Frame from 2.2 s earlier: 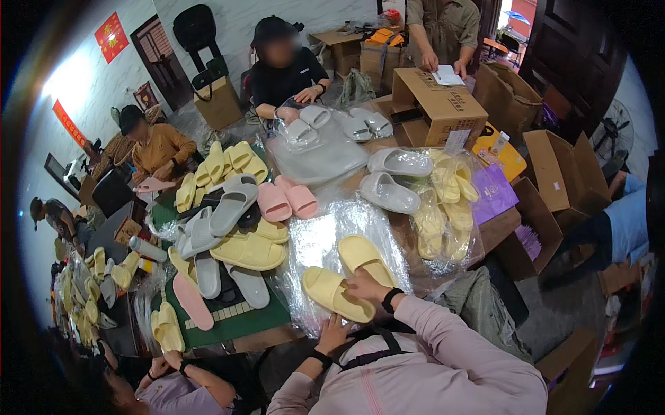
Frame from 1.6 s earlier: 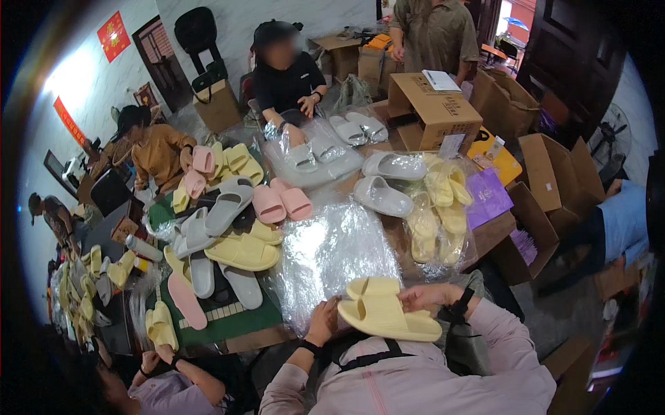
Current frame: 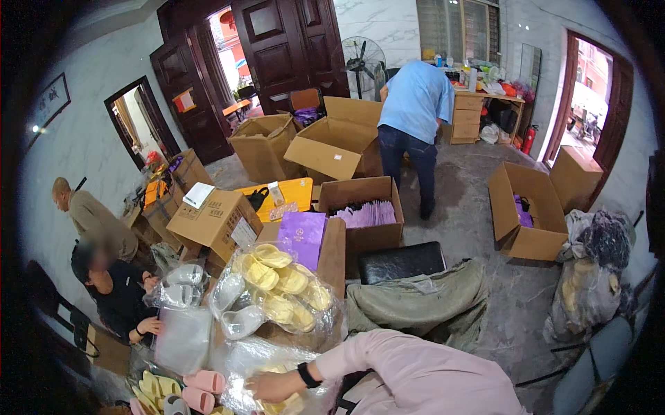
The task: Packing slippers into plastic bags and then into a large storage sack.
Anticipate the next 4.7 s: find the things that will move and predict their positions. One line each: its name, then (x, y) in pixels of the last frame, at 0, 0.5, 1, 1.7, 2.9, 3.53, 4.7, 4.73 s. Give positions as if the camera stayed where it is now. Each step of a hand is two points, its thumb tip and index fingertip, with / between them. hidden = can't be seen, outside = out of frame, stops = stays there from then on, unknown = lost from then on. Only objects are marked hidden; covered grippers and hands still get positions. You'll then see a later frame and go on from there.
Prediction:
pair of yellow slippers: (279, 392) (280, 393) (272, 380) (182, 307) (212, 298) (204, 313) stops
pair of grey slippers: hidden hidden hidden hidden outside outside (268, 411) (273, 407)
left hand: outside outside/(261, 411) outside (343, 405)/(327, 398) outside/(321, 413) outside (273, 404)/(260, 402) (279, 403)/(266, 402)
right hand: (269, 402)/(259, 397) (296, 401)/(285, 395) (270, 392)/(265, 393) (195, 290)/(189, 288) (243, 296)/(239, 287) (316, 404)/(301, 395) (334, 413)/(322, 406) (332, 412)/(321, 405)

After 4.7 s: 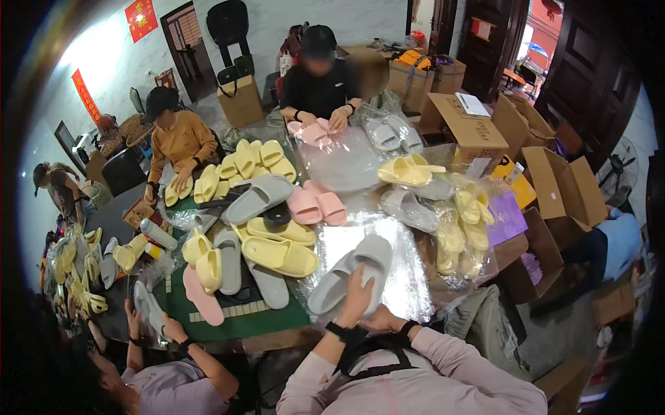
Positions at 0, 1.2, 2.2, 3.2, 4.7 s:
pair of grey slippers: (351, 275) (371, 287) (362, 279) (412, 313) (402, 270)
left hand: (366, 280)/(359, 268) (364, 326)/(366, 314) (368, 329)/(365, 318) (368, 309)/(365, 296) (411, 311)/(407, 309)
right hand: (361, 325)/(360, 311) (396, 308)/(400, 305) (364, 279)/(370, 272) (431, 308)/(422, 308) (400, 288)/(403, 281)

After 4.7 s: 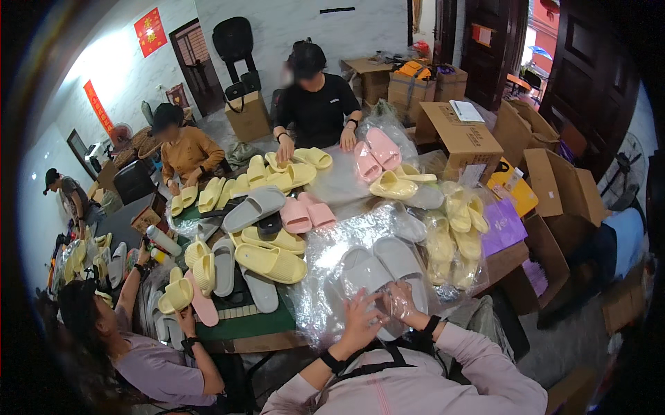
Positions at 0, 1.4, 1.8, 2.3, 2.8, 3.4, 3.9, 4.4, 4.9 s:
pair of grey slippers: (382, 280) (338, 296) (337, 298) (341, 296) (340, 297) (347, 297) (447, 356) (456, 414) outside
pair of ribbed yellow slippers: hidden (229, 231) (232, 231) (226, 230) (236, 223) (240, 183) (334, 250) (341, 262) (341, 262)
large grey-green woven sack: (478, 324) (478, 324) (478, 324) (478, 324) (478, 324) (478, 324) (478, 324) (478, 324) (475, 368)
left hand: (387, 321)/(382, 319) (222, 275)/(219, 272) (248, 258)/(233, 242) (235, 245)/(246, 220) (232, 237)/(245, 223) (238, 191)/(240, 180) (342, 252)/(335, 242) (400, 369)/(406, 368) (412, 394)/(434, 389)
right hand: (381, 298)/(384, 291) (376, 302)/(374, 298) (374, 305)/(373, 301) (378, 307)/(377, 302) (374, 310)/(373, 307) (392, 300)/(386, 280) (481, 381)/(471, 369) outside outside

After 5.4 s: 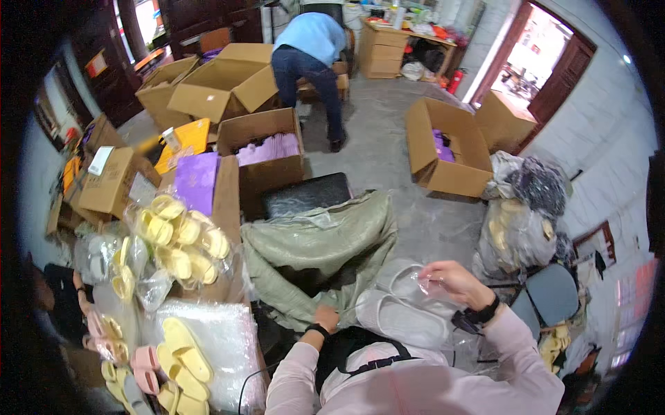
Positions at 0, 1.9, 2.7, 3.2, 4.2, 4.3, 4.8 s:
pair of yellow slippers: (123, 270) (123, 270) (127, 255) (154, 252) (95, 235) (92, 223) (206, 325)
large grey-green woven sack: (317, 261) hidden hidden hidden hidden (278, 282) (329, 305)
bagged pair of yellow slippers: (161, 220) (161, 220) (161, 220) (174, 206) (101, 212) (105, 202) (251, 306)
right hand: (431, 277)/(423, 279) (169, 252)/(153, 246) (126, 203)/(123, 201) (201, 214)/(201, 212) (101, 172)/(97, 176) (109, 151)/(103, 157) (281, 230)/(269, 241)

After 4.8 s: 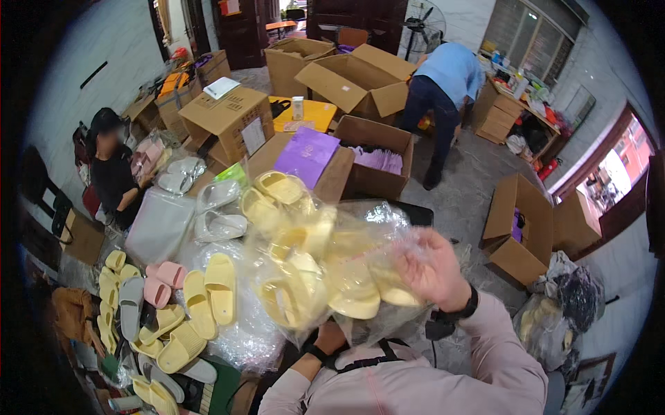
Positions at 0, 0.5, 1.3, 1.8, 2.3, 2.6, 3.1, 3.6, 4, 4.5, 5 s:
pair of yellow slippers: (294, 278) (381, 298) hidden hidden hidden hidden hidden hidden hidden hidden hidden
large grey-green woven sack: (390, 311) (384, 273) (384, 266) (387, 266) (382, 281) (388, 271) (389, 269) (389, 271) (386, 266) (380, 275) (374, 262)
bagged pair of yellow slippers: (366, 278) (416, 317) hidden hidden hidden hidden hidden hidden hidden hidden hidden
bagged pair of grey slippers: (219, 211) (219, 211) (219, 211) (217, 211) (252, 205) (268, 228) (277, 225) (266, 240) (266, 226) (239, 206) (365, 335)
bagged pair of yellow slippers: (275, 204) (275, 204) (275, 204) (275, 204) (275, 204) (278, 201) (287, 197) (278, 208) (287, 199) (275, 205) (335, 276)
left hand: (352, 329)/(357, 321) (349, 337)/(347, 338) (347, 338)/(356, 329) (344, 338)/(347, 334) (345, 333)/(345, 332) (343, 336)/(346, 333) (349, 340)/(354, 335) (345, 329)/(345, 325) (351, 342)/(348, 341) (343, 337)/(343, 339) (345, 330)/(346, 320)
right hand: (419, 230)/(413, 233) (433, 292)/(423, 292) (305, 263)/(306, 245) (239, 205)/(247, 206) (299, 186)/(305, 182) (314, 221)/(321, 218) (324, 221)/(331, 218) (314, 234)/(314, 236) (316, 227)/(316, 229) (271, 176)/(267, 173) (404, 305)/(378, 301)

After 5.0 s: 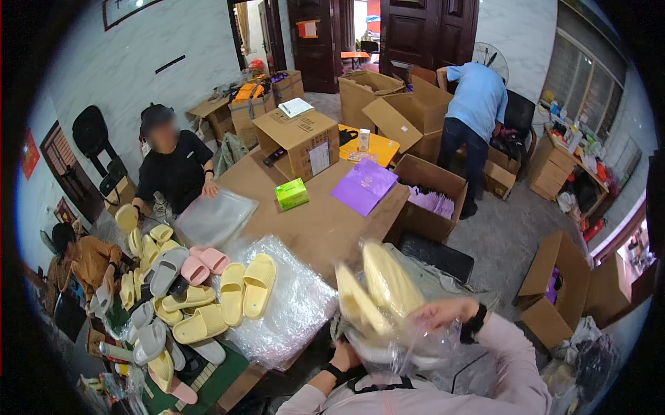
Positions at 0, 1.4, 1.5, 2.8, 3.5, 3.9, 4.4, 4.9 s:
bagged pair of grey slippers: (387, 348) (405, 353) (406, 354) hidden hidden hidden hidden hidden
bagged pair of yellow slippers: (378, 290) (398, 318) (398, 318) hidden hidden hidden hidden hidden
left hand: (369, 351)/(373, 342) (359, 349)/(355, 347) (360, 349)/(356, 347) (360, 362)/(365, 348) (331, 371)/(330, 372) (330, 370)/(330, 370) (328, 364)/(325, 365) (348, 373)/(349, 373)
right hand: (430, 332)/(408, 323) (436, 347)/(421, 339) (436, 346)/(421, 338) (401, 353)/(407, 346) (425, 315)/(429, 311) (435, 309)/(437, 307) (411, 316)/(415, 315) (305, 358)/(304, 355)

